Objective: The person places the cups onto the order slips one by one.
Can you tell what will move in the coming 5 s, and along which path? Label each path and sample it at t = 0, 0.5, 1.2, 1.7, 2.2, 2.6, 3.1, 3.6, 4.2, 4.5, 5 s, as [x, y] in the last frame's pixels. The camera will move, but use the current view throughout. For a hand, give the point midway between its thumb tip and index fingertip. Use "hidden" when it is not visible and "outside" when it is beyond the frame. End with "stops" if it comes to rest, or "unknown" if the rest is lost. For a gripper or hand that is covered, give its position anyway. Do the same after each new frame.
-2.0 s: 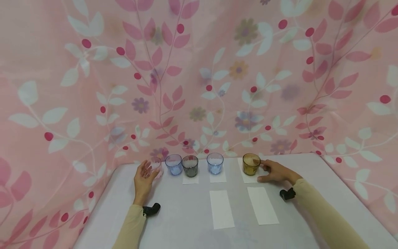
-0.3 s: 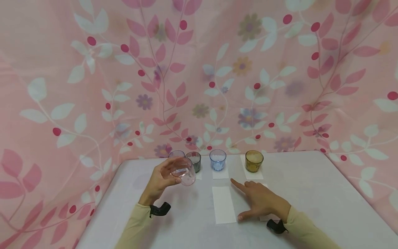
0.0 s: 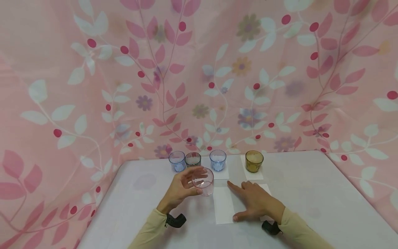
pink glass cup: [203, 181] [217, 191] [222, 196] stops
left hand: [201, 180] [216, 191] [220, 195] [221, 195] [222, 196] [222, 196] [219, 194] [188, 167] [171, 157] stops

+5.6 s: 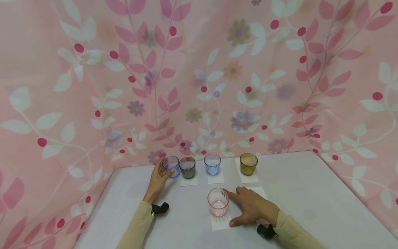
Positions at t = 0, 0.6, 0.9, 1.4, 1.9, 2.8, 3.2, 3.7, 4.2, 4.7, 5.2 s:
blue glass cup: [171, 167] [169, 167] [163, 164] [169, 159] [181, 162] [215, 183] [227, 194] [253, 207] [258, 201] stops
left hand: [167, 164] [166, 164] [159, 161] [165, 156] [178, 160] [213, 182] [225, 193] [251, 206] [256, 200] [259, 200] [259, 197]
right hand: [226, 210] [225, 209] [228, 206] [244, 199] [259, 201] [265, 205] stops

